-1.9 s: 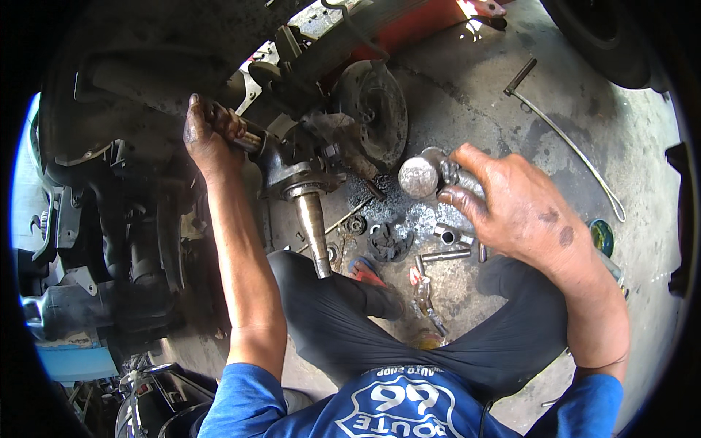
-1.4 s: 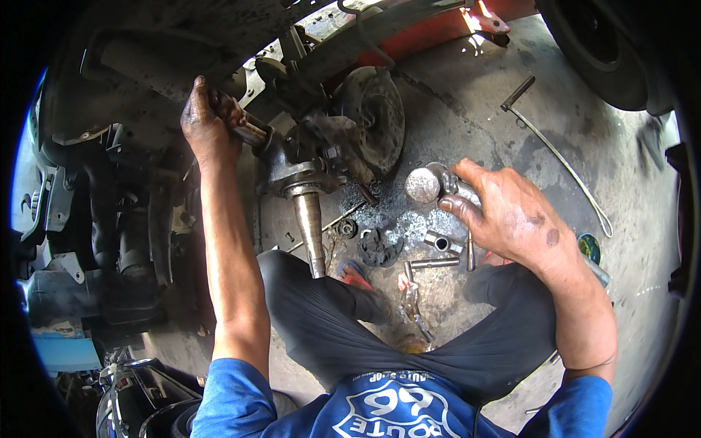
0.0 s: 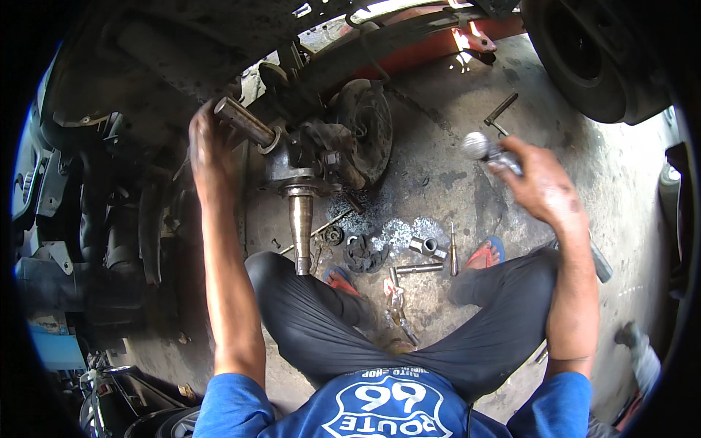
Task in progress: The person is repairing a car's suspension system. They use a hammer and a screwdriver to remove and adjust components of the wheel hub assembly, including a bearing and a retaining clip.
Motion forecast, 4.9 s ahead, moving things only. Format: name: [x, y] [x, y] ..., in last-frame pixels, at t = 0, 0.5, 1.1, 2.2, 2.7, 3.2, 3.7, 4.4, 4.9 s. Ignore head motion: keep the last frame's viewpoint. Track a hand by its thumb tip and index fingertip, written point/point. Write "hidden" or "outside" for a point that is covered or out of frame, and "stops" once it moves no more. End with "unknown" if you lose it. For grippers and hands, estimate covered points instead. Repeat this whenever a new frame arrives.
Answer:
metal hammer: [489, 151] hidden hidden hidden hidden hidden hidden [326, 176] hidden
steering knuckle with spindle: [296, 175] [295, 178] [304, 176] [291, 175] [303, 170] [307, 171] [303, 173] [308, 188] [306, 184]
steel kingpin: [245, 122] [245, 122] [245, 122] [247, 96] [259, 94] [266, 104] [264, 107] [265, 126] [262, 124]
left hand: [199, 123]/[216, 109] [328, 213]/[335, 224] [339, 199]/[347, 199] [362, 206]/[358, 214] [370, 203]/[365, 212] [370, 210]/[363, 219] [364, 209]/[360, 223] [376, 234]/[375, 236] [372, 230]/[372, 229]
right hand: [496, 169]/[507, 154] [518, 289]/[527, 289] [568, 247]/[572, 244] [239, 91]/[240, 85] [246, 88]/[249, 76] [248, 82]/[252, 71] [248, 87]/[248, 78] [249, 94]/[249, 86] [246, 95]/[245, 88]

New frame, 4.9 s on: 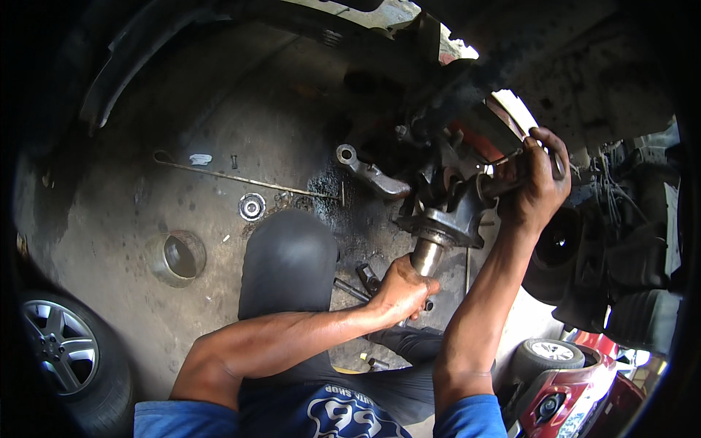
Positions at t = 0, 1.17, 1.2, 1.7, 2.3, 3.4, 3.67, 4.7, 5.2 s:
steering knuckle with spindle: [445, 219] [444, 219] [444, 216] [441, 213] [440, 205] [434, 198] [425, 192] [423, 213] [430, 187]
steel kingpin: [517, 177] [515, 173] [515, 171] [519, 166] [519, 157] [509, 144] [509, 144] hidden hidden
left hand: [436, 286]/[429, 280] [443, 286]/[434, 280] [445, 285]/[435, 279] [435, 277]/[424, 280] [435, 270]/[422, 262] [475, 154]/[440, 117] [472, 155]/[429, 108] [480, 155]/[451, 132] [452, 141]/[453, 123]
right hand: [531, 140]/[532, 130] [529, 132]/[526, 123] [530, 130]/[527, 120] [525, 128]/[525, 121] [518, 120]/[517, 115] [498, 229]/[502, 213] [528, 255]/[534, 242] [357, 384]/[365, 383] [366, 382]/[371, 384]

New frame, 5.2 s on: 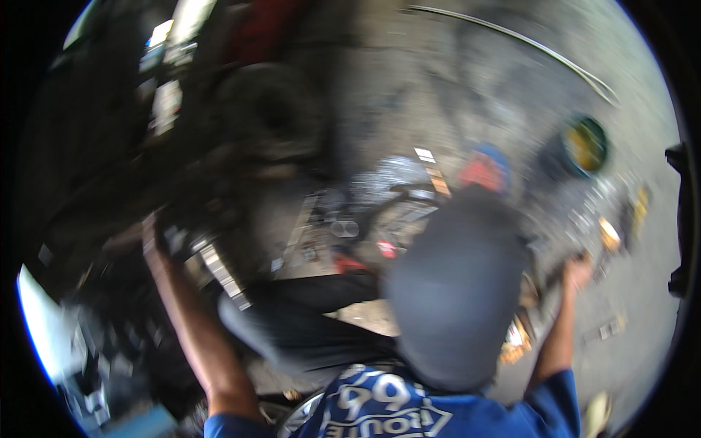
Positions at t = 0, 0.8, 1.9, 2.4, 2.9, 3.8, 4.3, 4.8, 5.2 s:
steering knuckle with spindle: [197, 235] [209, 228] [207, 229] stops
flathead screwdriver with amber handle: [435, 175] [435, 175] [450, 147] [218, 200] [214, 213] [230, 222] [217, 202] stops
left hand: [170, 220]/[168, 206] [151, 219]/[169, 203] [159, 219]/[175, 209] [166, 209]/[181, 202] stops
right hand: [573, 257]/[584, 252] [524, 251]/[527, 237] [459, 155]/[461, 148] [229, 208]/[229, 195] [235, 219]/[227, 205] [246, 238]/[244, 220] [244, 210]/[219, 192] stops

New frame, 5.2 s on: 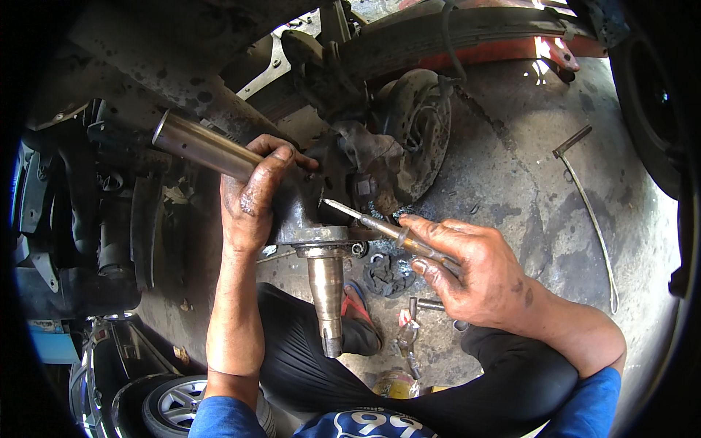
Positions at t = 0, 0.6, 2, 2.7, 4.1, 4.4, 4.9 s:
steering knuckle with spindle: [313, 223] [314, 226] [298, 220] [292, 225] [291, 228] [289, 222] [281, 221]
steel kingpin: [207, 148] [207, 148] [192, 139] [192, 141] [192, 144] [194, 137] [186, 136]
flathead screwdriver with amber handle: [399, 234] [394, 201] [428, 237] [406, 221] [475, 215] [563, 184] [600, 262]
left hand: [286, 153]/[299, 158] [285, 154]/[299, 157] [280, 177]/[258, 167] [278, 202]/[262, 170] [281, 210]/[267, 165] [276, 201]/[266, 155] [268, 198]/[242, 168]
right hand: [423, 267]/[404, 217] [422, 239]/[402, 191] [447, 259]/[440, 244] [427, 244]/[418, 223] [487, 240]/[473, 214] [575, 212]/[568, 182] [529, 348]/[537, 341]

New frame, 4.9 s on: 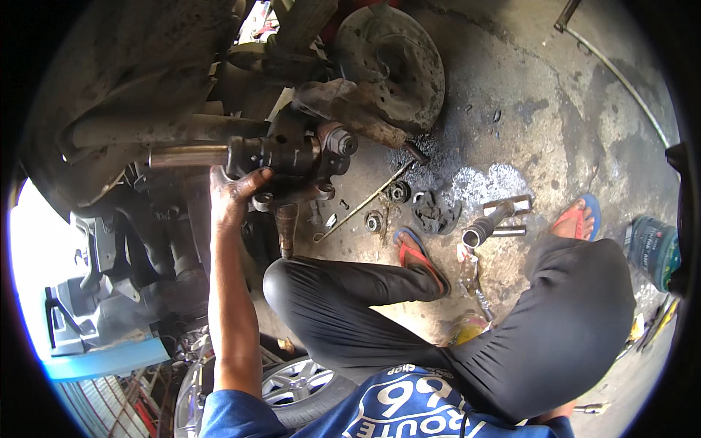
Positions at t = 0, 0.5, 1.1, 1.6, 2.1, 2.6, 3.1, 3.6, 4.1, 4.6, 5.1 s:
steering knuckle with spindle: [285, 186] [291, 170] [295, 173] [296, 170] [297, 171] [298, 171] [295, 168] [297, 166] [298, 172] [287, 180] [291, 178]
steel kingpin: [188, 157] [209, 134] [224, 110] [224, 107] [225, 105] [225, 103] [226, 100] [228, 94] [225, 97] [216, 120] [220, 119]
flathead screwdriver with amber handle: [604, 98] [673, 198] [292, 184] [284, 184] [276, 184] [304, 174] [212, 153] [176, 223] [255, 178] [324, 147] [307, 157]
left hand: [261, 172]/[242, 159] [234, 146]/[254, 138] [246, 135]/[276, 133] [248, 134]/[277, 133] [249, 131]/[278, 133] [247, 130]/[280, 129] [234, 136]/[279, 120] [238, 130]/[282, 125] [242, 134]/[277, 126] [243, 124]/[266, 149] [252, 122]/[270, 147]

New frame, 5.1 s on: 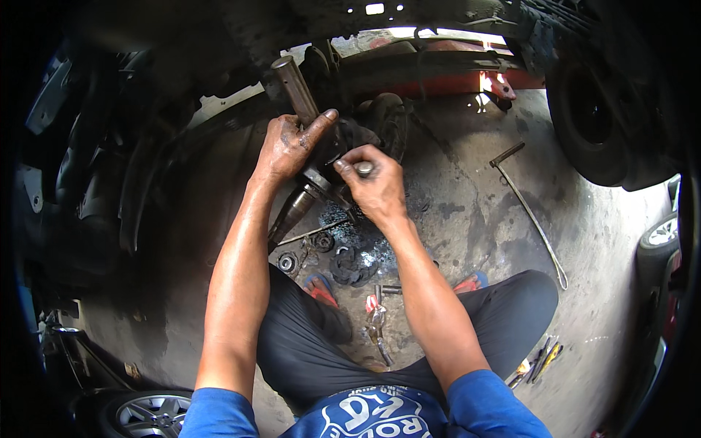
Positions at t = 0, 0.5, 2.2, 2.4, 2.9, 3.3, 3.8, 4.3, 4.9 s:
flathead screwdriver with amber handle: [360, 169] [373, 193] [365, 211] [366, 210] [364, 208] [365, 208] [364, 195] [367, 187] [384, 185]
left hand: [334, 116]/[307, 143] [338, 113]/[315, 136] [341, 113]/[314, 138] [339, 111]/[313, 135] [339, 109]/[310, 133] [340, 110]/[312, 134] [340, 108]/[314, 130] [332, 109]/[306, 127] [331, 111]/[310, 131]
right hand: [341, 161]/[349, 159] [405, 188]/[413, 176] [374, 235]/[377, 207] [375, 234]/[377, 207] [371, 231]/[376, 201] [373, 232]/[375, 204] [378, 216]/[380, 191] [380, 209]/[377, 183] [397, 204]/[395, 183]

